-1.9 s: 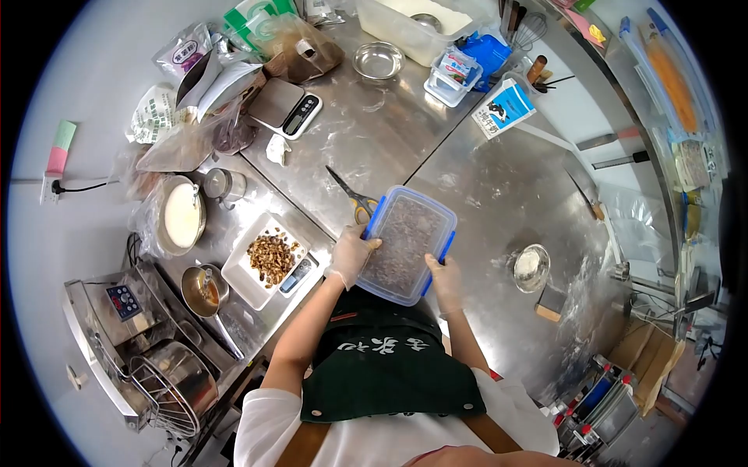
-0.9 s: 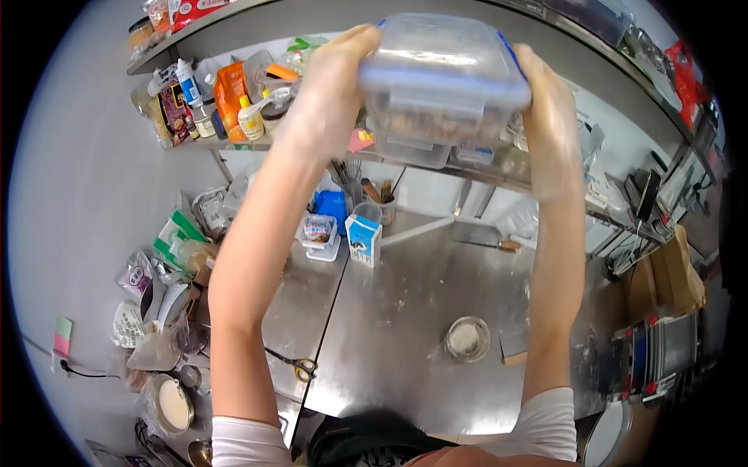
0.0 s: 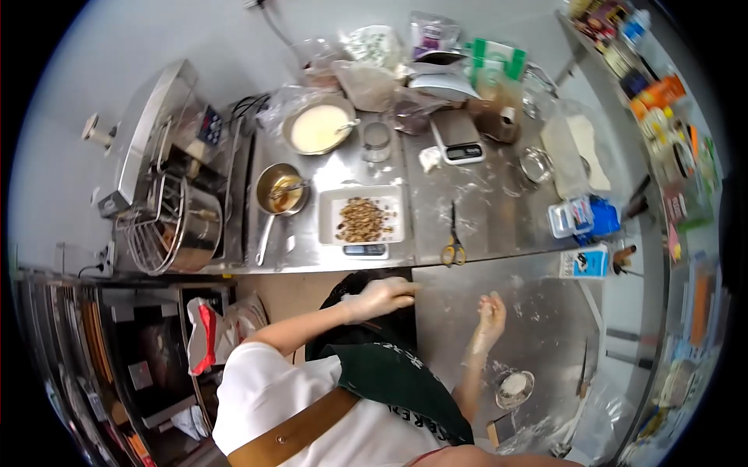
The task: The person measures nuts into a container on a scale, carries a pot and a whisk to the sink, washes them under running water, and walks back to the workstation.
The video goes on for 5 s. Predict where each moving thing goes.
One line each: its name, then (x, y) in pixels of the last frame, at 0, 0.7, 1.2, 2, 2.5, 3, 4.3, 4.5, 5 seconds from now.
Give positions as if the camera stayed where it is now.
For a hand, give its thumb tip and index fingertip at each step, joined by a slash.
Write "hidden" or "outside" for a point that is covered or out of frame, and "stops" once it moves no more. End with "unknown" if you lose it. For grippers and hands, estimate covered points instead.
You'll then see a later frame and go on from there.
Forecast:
left hand: (411, 295)/(421, 278) (250, 283)/(251, 274) (234, 292)/(237, 287) (279, 318)/(284, 322) (296, 337)/(297, 339) (281, 329)/(286, 330) stops
right hand: (485, 305)/(491, 296) (307, 248)/(308, 242) (291, 234)/(291, 231) (327, 201)/(327, 198) (302, 208)/(302, 205) (298, 211)/(298, 208) (297, 222)/(298, 216) (298, 224)/(299, 218) (291, 242)/(290, 233)

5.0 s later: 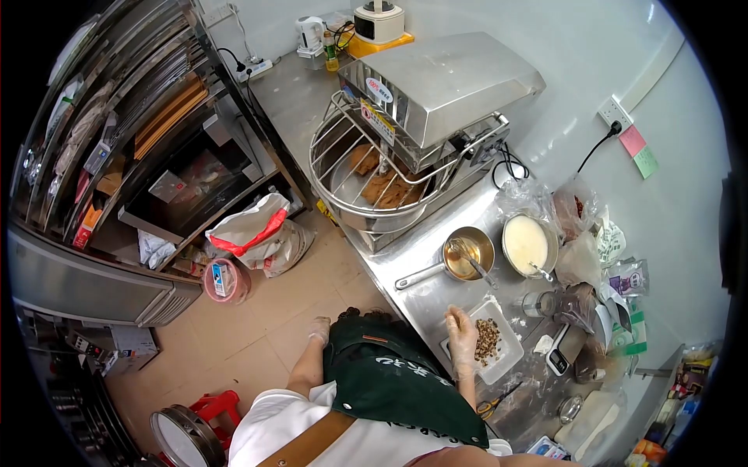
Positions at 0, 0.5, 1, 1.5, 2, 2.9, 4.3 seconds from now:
right hand: (451, 318)/(454, 308) (436, 325)/(441, 313) (409, 319)/(428, 301) (419, 314)/(426, 300) stops

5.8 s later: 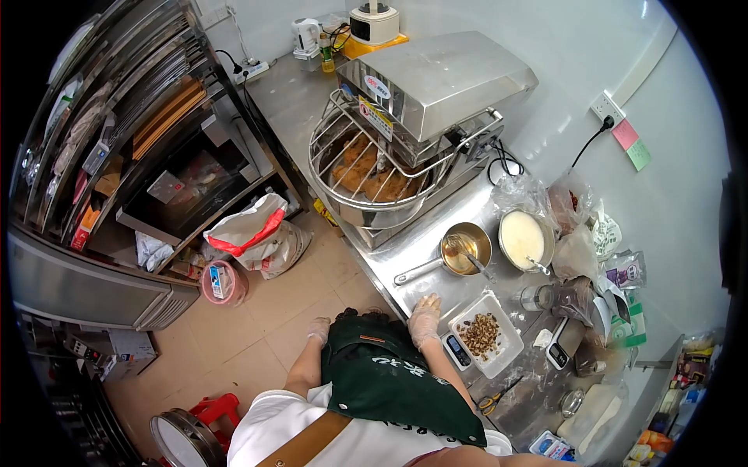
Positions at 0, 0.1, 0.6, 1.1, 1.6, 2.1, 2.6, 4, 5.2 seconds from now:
small steel saucepan: (465, 249) (465, 249) (465, 249) (465, 249) (465, 249) (465, 249) (441, 254) (141, 376) (105, 428)
metal wire whisk: (472, 257) (472, 257) (472, 257) (472, 257) (472, 257) (472, 257) (453, 259) (137, 368) (101, 424)
left hand: (329, 317)/(327, 320) (329, 317)/(327, 320) (328, 317)/(327, 321) (329, 318)/(327, 321) (327, 318)/(325, 321) (412, 261)/(409, 265) (416, 289)/(415, 296) (148, 391)/(150, 386) (103, 425)/(104, 424)
right hand: (412, 315)/(426, 296) (412, 315)/(426, 296) (415, 312)/(426, 296) (418, 311)/(426, 296) (419, 312)/(427, 297) (419, 313)/(426, 297) (416, 314)/(424, 296) (194, 286)/(199, 280) (115, 361)/(117, 359)

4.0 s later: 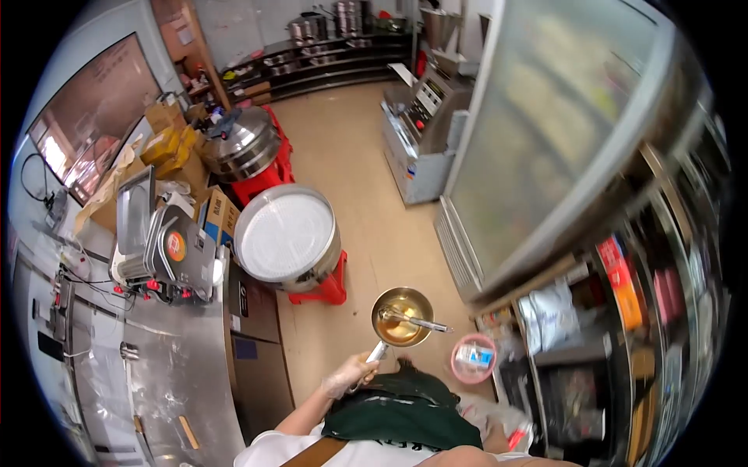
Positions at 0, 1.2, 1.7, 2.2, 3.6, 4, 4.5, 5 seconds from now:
small steel saucepan: (402, 316) (320, 100) (310, 75) (336, 46) (435, 30) (463, 32) (477, 29) (474, 31)
metal wire whisk: (415, 321) (326, 97) (314, 73) (339, 44) (437, 29) (465, 32) (480, 28) (476, 30)
left hand: (380, 362)/(386, 357) (323, 104)/(325, 106) (310, 76)/(311, 78) (333, 45)/(335, 48) (428, 26)/(429, 28) (454, 29)/(452, 29) (475, 27)/(476, 29) (476, 28)/(476, 30)
right hand: (487, 395)/(489, 398) (410, 157)/(411, 161) (349, 79)/(351, 82) (381, 83)/(381, 84) (441, 42)/(444, 45) (460, 49)/(462, 52) (495, 46)/(497, 48) (485, 30)/(484, 29)

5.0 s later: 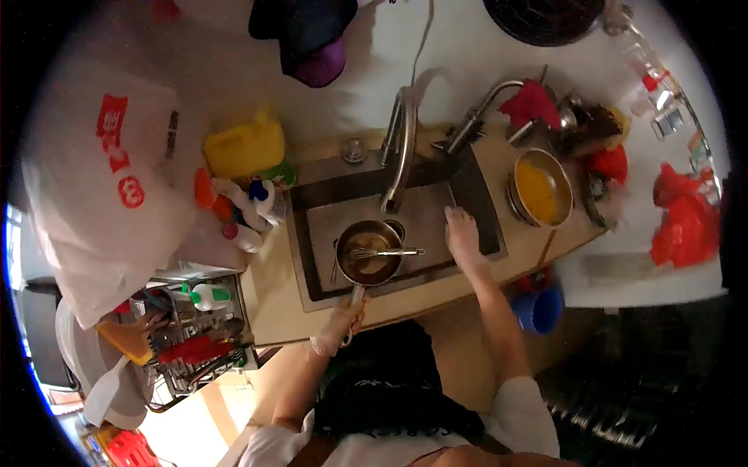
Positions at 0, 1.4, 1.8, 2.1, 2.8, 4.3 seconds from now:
small steel saucepan: (369, 253) (375, 221) (370, 216) (370, 216) (384, 223) (388, 220)
metal wire whisk: (385, 252) (398, 216) (401, 225) (401, 225) (439, 218) (403, 223)
left hand: (363, 300)/(368, 302) (380, 265)/(374, 264) (375, 269)/(364, 262) (371, 261)/(362, 261) (382, 256)/(386, 270) (393, 266)/(392, 271)
right hand: (451, 224)/(450, 209) (416, 229)/(405, 218) (408, 230)/(408, 228) (410, 229)/(408, 224) (455, 235)/(453, 227) (422, 235)/(412, 220)

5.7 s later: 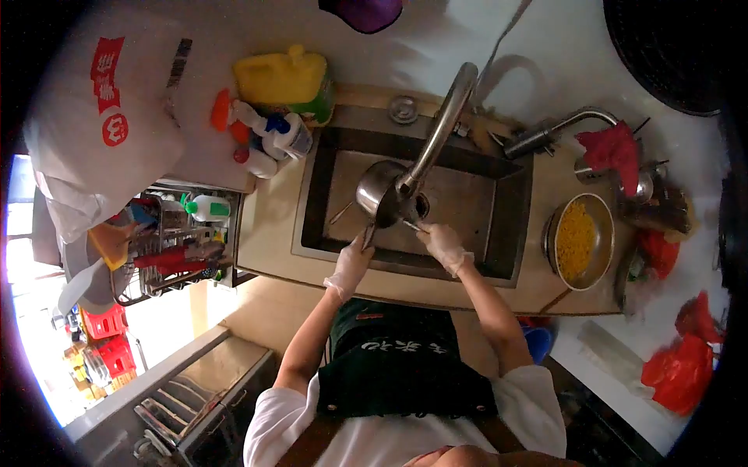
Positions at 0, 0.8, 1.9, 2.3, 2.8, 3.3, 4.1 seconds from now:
small steel saucepan: (386, 194) (399, 193) (366, 191) (344, 178) (394, 198) (392, 198) (387, 200)
metal wire whisk: (410, 223) (464, 212) (459, 207) (449, 206) (414, 208) (419, 210) (416, 222)
left hand: (373, 247)/(365, 231) (386, 233)/(381, 246) (354, 251)/(347, 224) (337, 243)/(329, 213) (385, 251)/(383, 257) (383, 250)/(383, 255) (378, 257)/(370, 238)
right hand: (420, 228)/(422, 221) (471, 238)/(476, 229) (466, 237)/(467, 229) (456, 229)/(463, 217) (425, 217)/(420, 222) (429, 216)/(424, 228) (430, 230)/(428, 219)

